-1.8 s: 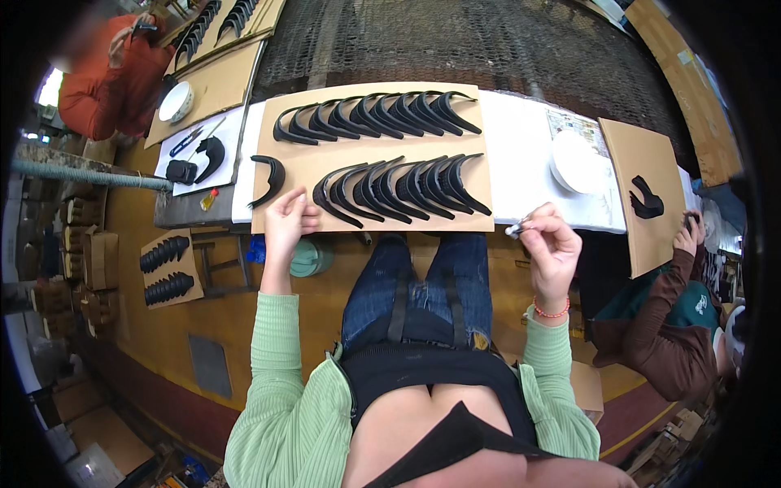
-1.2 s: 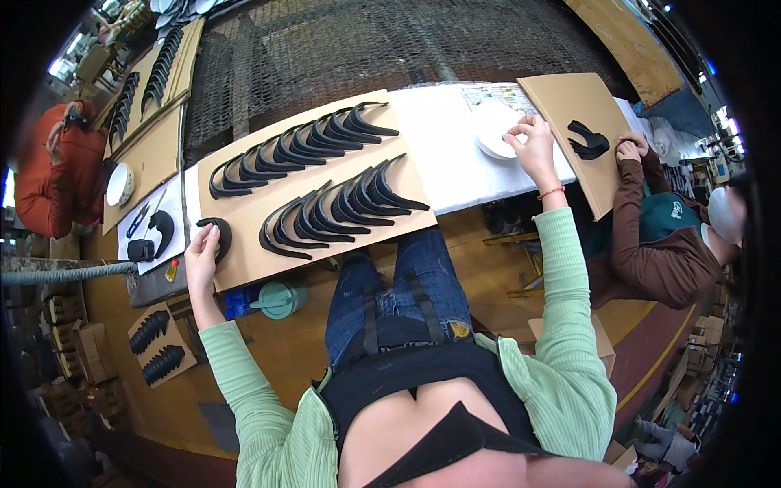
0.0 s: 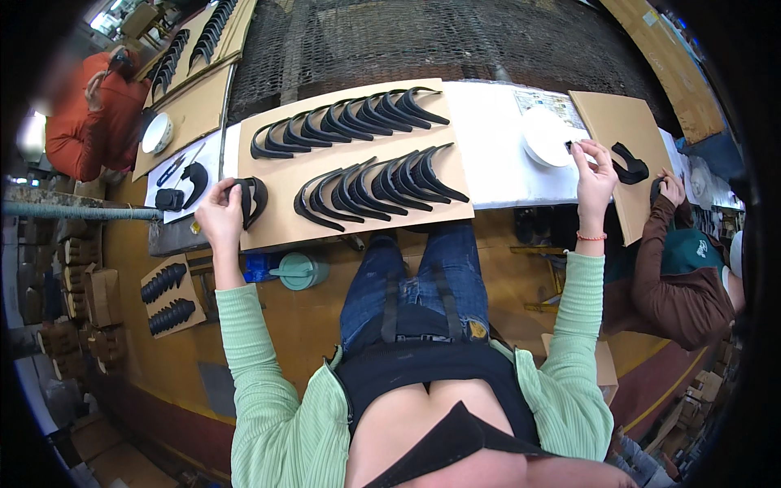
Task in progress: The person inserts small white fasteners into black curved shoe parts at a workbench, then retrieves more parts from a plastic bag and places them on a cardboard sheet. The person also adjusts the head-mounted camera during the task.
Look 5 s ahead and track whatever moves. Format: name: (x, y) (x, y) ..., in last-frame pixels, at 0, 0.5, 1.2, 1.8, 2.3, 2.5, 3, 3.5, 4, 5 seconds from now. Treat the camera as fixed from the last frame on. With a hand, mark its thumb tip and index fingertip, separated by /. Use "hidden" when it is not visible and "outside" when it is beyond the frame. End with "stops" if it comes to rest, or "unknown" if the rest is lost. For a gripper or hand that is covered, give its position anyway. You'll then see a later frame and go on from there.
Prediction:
binder clip with white swab: (570, 146) (533, 178) (439, 291) (439, 292) (438, 287) (436, 284) (436, 272) (436, 261) (439, 249) (446, 203)
black curved shoe part: (245, 199) (376, 217) (413, 277) (415, 276) (413, 276) (412, 276) (410, 279) (410, 284) (415, 293) (421, 307)
left hand: (236, 185)/(231, 181) (377, 251)/(378, 203) (414, 300)/(420, 214) (416, 304)/(416, 210) (422, 307)/(412, 205) (421, 308)/(408, 204) (418, 312)/(404, 202) (418, 323)/(410, 206) (417, 335)/(419, 214) (408, 347)/(424, 233)
right hand: (575, 146)/(575, 146) (539, 185)/(541, 177) (448, 305)/(450, 290) (448, 304)/(451, 294) (445, 299)/(451, 289) (444, 297)/(450, 286) (446, 284)/(453, 276) (444, 274)/(453, 266) (442, 263)/(454, 255) (455, 219)/(467, 204)

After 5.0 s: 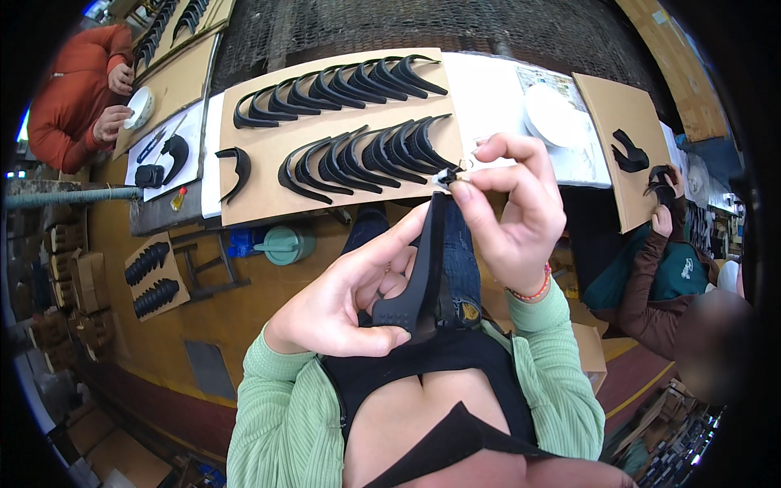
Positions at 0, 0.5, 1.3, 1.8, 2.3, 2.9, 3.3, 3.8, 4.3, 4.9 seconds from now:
binder clip with white swab: (448, 176) (440, 263) (460, 226) (428, 211) (423, 220) (421, 231) (420, 242) (415, 260) (414, 275) (413, 297)
black curved shoe part: (417, 290) (416, 256) (395, 216) (393, 219) (389, 218) (387, 209) (381, 200) (369, 192) (360, 188) (338, 181)
left hand: (403, 335)/(422, 207) (405, 302)/(413, 187) (372, 230)/(393, 205) (405, 261)/(412, 230) (394, 252)/(413, 234) (388, 242)/(406, 228) (382, 231)/(399, 220) (373, 228)/(386, 222) (367, 223)/(382, 219) (347, 212)/(368, 205)
right hand: (457, 194)/(472, 177) (451, 269)/(461, 260) (471, 238)/(482, 222) (439, 222)/(445, 208) (438, 229)/(442, 218) (435, 240)/(442, 226) (435, 248)/(443, 238) (431, 269)/(438, 257) (431, 283)/(435, 275) (432, 300)/(434, 291)

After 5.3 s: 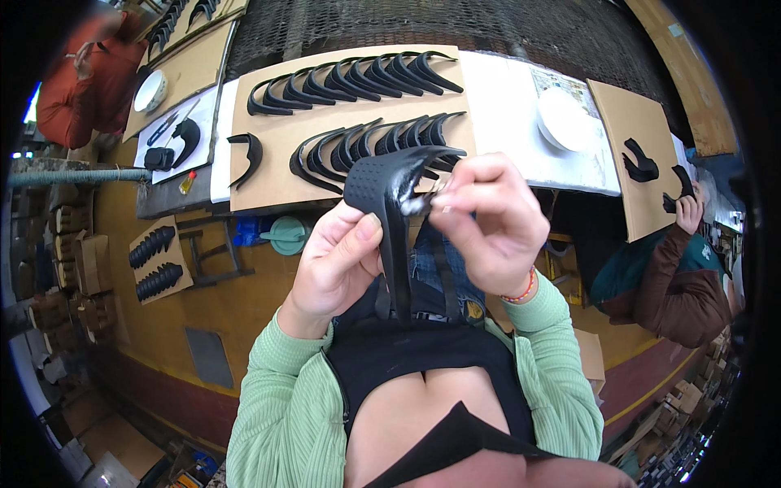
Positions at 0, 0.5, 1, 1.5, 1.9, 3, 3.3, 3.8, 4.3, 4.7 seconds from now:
binder clip with white swab: (420, 204) (392, 292) (427, 222) (434, 212) (457, 198) (569, 124) (562, 124) (570, 122) (514, 204) (443, 280)
black curved shoe part: (383, 190) (294, 162) (269, 169) (278, 170) stops
black curved shoe part: (254, 152) (254, 152) (254, 152) (254, 152) (250, 148) (230, 138) (197, 126) (273, 162) (422, 244) (414, 256)
left hand: (362, 225)/(396, 206) (286, 186)/(306, 169) (263, 177)/(271, 165) (268, 174)/(273, 166) (263, 153)/(238, 131) (223, 129)/(220, 119) (195, 127)/(189, 119) (268, 187)/(258, 143) (416, 282)/(416, 185) (415, 290)/(417, 185)
right hand: (432, 217)/(442, 201) (412, 295)/(407, 291) (438, 230)/(440, 220) (444, 220)/(447, 210) (466, 207)/(471, 199) (570, 125)/(575, 124) (561, 127)/(563, 126) (573, 121)/(575, 119) (525, 214)/(530, 200) (454, 298)/(460, 282)

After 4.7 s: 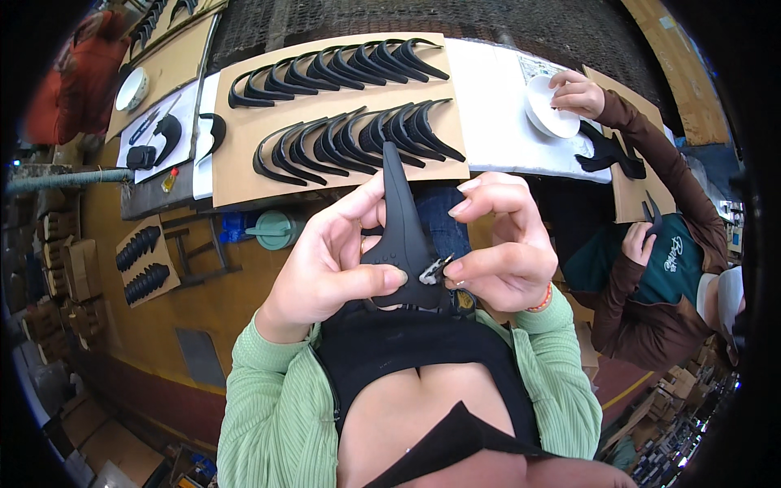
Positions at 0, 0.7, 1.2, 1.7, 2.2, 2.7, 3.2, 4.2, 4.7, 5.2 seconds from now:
binder clip with white swab: (433, 271) (430, 270) (430, 266) (431, 253) (431, 240) (433, 227) (436, 213) (445, 160) (440, 231) (498, 169)
black curved shoe part: (402, 246) (400, 244) (403, 246) (405, 247) (403, 253) (407, 260) (410, 273) (412, 277) (411, 255) (398, 225)
left hand: (404, 282)/(403, 172) (406, 278)/(401, 166) (413, 285)/(402, 165) (414, 287)/(400, 163) (415, 293)/(405, 166) (414, 304)/(409, 173) (410, 316)/(415, 179) (401, 323)/(415, 192) (396, 302)/(409, 180) (381, 265)/(394, 218)
right hand: (445, 289)/(451, 273) (444, 285)/(447, 272) (444, 278)/(449, 268) (442, 263)/(454, 254) (445, 252)/(456, 242) (446, 242)/(456, 231) (445, 229)/(458, 219) (457, 180)/(469, 167) (450, 240)/(467, 228) (497, 182)/(513, 170)

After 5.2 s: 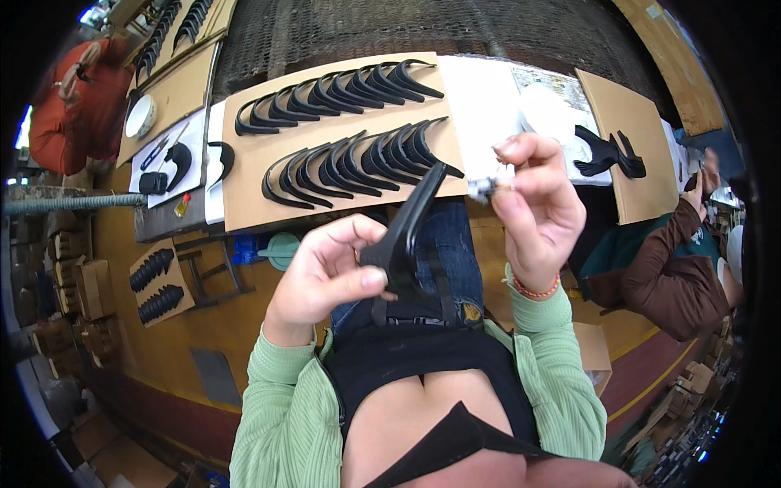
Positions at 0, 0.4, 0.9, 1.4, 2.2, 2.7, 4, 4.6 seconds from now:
binder clip with white swab: (484, 187) (418, 228) (410, 226) (410, 230) (413, 208) (408, 211) (405, 243) (403, 265)
black curved shoe part: (397, 244) (390, 227) (386, 223) (384, 220) (384, 217) (380, 214) (370, 203) (363, 198)
left hand: (382, 282)/(392, 239) (369, 236)/(394, 218) (379, 245)/(397, 222) (377, 241)/(396, 222) (390, 242)/(399, 218) (387, 240)/(394, 215) (374, 227)/(381, 205) (371, 224)/(376, 209)
right hand: (486, 199)/(498, 186) (431, 241)/(439, 230) (428, 233)/(431, 222) (429, 236)/(432, 225) (429, 215)/(435, 203) (428, 217)/(430, 206) (427, 247)/(428, 237) (425, 270)/(424, 261)

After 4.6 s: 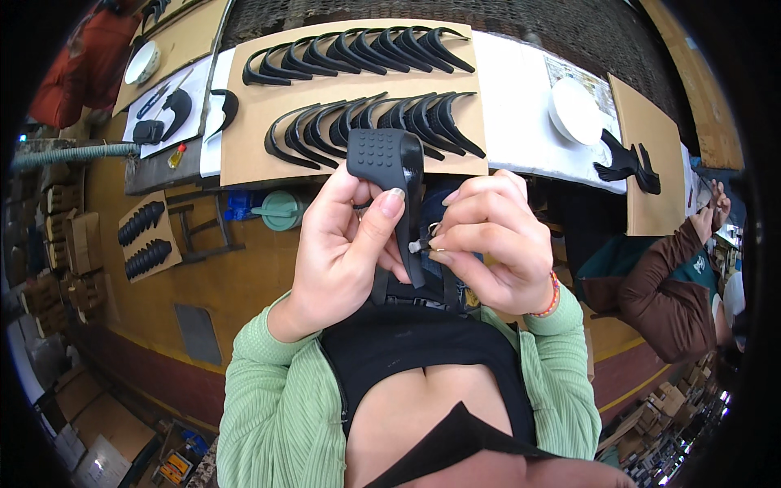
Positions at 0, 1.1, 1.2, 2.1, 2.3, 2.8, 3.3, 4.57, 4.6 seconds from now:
binder clip with white swab: (422, 244) (441, 233) (454, 180) (430, 228) (428, 221) (460, 189) (586, 112) (561, 150) (541, 172)
black curved shoe part: (387, 163) (383, 155) (400, 168) (217, 138) (235, 144) (248, 147) stops
black curved shoe part: (231, 106) (231, 106) (231, 106) (231, 106) (231, 106) (231, 106) (219, 96) (418, 208) (421, 210)
left hand: (394, 194)/(400, 178) (383, 189)/(394, 157) (389, 196)/(404, 157) (224, 156)/(217, 135) (232, 154)/(237, 142) (231, 149)/(231, 146) (222, 101)/(222, 85) (412, 249)/(408, 142) (414, 252)/(412, 144)
right hand: (444, 252)/(447, 243) (454, 240)/(464, 231) (461, 199)/(477, 184) (440, 236)/(447, 230) (440, 229)/(446, 222) (472, 196)/(480, 189) (588, 118)/(590, 116) (568, 156)/(574, 143) (554, 175)/(561, 161)

